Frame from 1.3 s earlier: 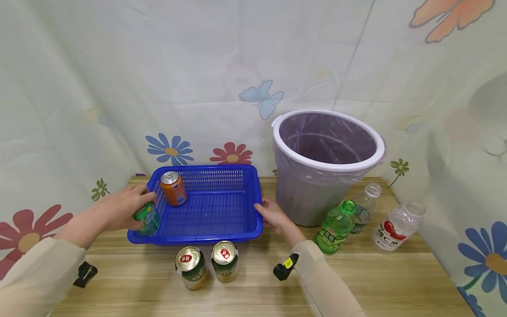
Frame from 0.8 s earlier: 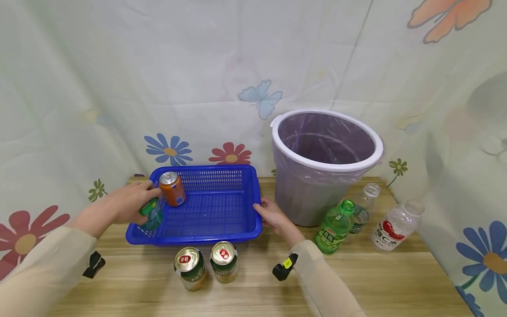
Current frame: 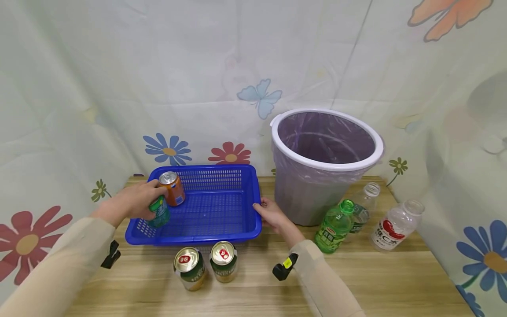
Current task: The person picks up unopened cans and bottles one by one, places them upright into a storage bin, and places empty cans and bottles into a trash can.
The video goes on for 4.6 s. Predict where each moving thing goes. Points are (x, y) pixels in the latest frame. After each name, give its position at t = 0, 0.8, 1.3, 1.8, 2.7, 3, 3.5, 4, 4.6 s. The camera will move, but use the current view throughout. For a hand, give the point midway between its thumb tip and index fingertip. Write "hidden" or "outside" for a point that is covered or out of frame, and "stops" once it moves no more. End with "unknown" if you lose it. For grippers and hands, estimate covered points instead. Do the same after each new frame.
green soda can: (158, 211) (160, 211) (163, 210) (166, 211) (168, 211) stops
left hand: (170, 206) (173, 204) (175, 202) (177, 203) (178, 205) (179, 203) (179, 202) (179, 200) (180, 198)

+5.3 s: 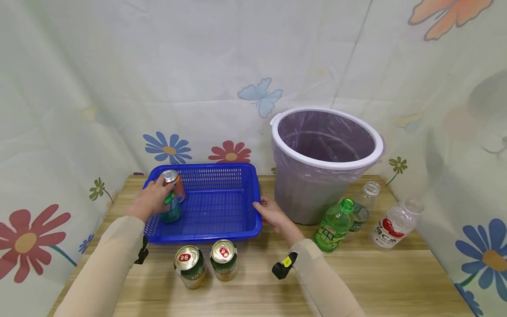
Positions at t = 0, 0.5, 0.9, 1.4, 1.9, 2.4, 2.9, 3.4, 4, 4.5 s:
left hand: (180, 196) (178, 195) (178, 192) (179, 194) (185, 198) (196, 204) (206, 217) (206, 231) (203, 250) (204, 259)

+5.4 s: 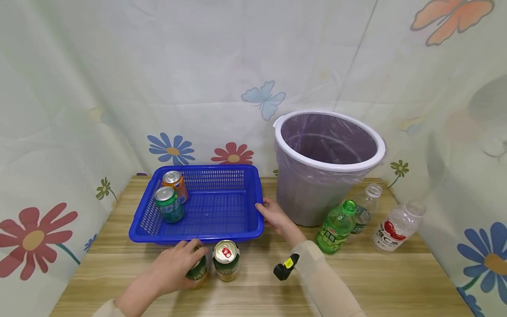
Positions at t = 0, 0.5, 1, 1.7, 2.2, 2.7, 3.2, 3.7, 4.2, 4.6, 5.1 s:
green and gold can: (195, 267) (195, 267) (195, 267) (196, 266) (195, 268) (192, 267) (187, 265) (186, 263) (185, 262) (182, 256) (175, 248)
left hand: (210, 263) (207, 263) (207, 263) (206, 265) (205, 267) (203, 266) (197, 264) (195, 265) (193, 263) (190, 258) (184, 251)

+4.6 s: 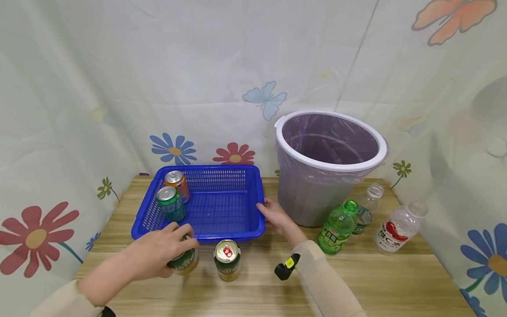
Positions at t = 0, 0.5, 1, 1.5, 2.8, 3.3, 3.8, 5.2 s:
green and gold can: (183, 255) (176, 247) (169, 233) (163, 221) (161, 213) (162, 214) (163, 216) (166, 219)
left hand: (192, 257) (185, 250) (180, 235) (173, 222) (171, 212) (172, 212) (172, 215) (177, 220)

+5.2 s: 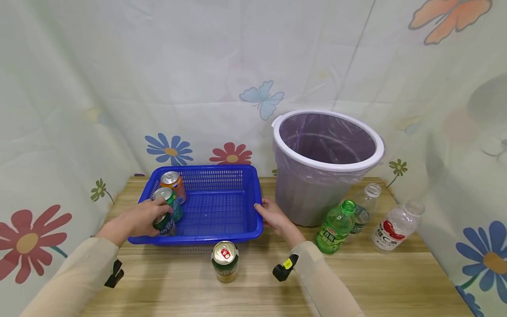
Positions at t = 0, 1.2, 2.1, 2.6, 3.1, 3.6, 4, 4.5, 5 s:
left hand: (174, 221) (175, 222) (170, 215) (177, 218) (192, 222) (205, 227) (217, 236) (228, 251) (238, 261)

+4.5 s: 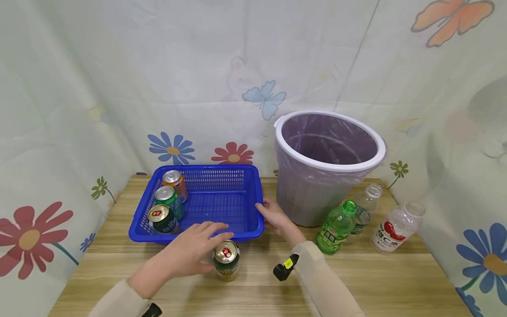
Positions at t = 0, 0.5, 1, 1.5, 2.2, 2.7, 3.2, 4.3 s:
left hand: (229, 249) (239, 260) (240, 261) (237, 262) (239, 263) (238, 265) (237, 266) (231, 266)

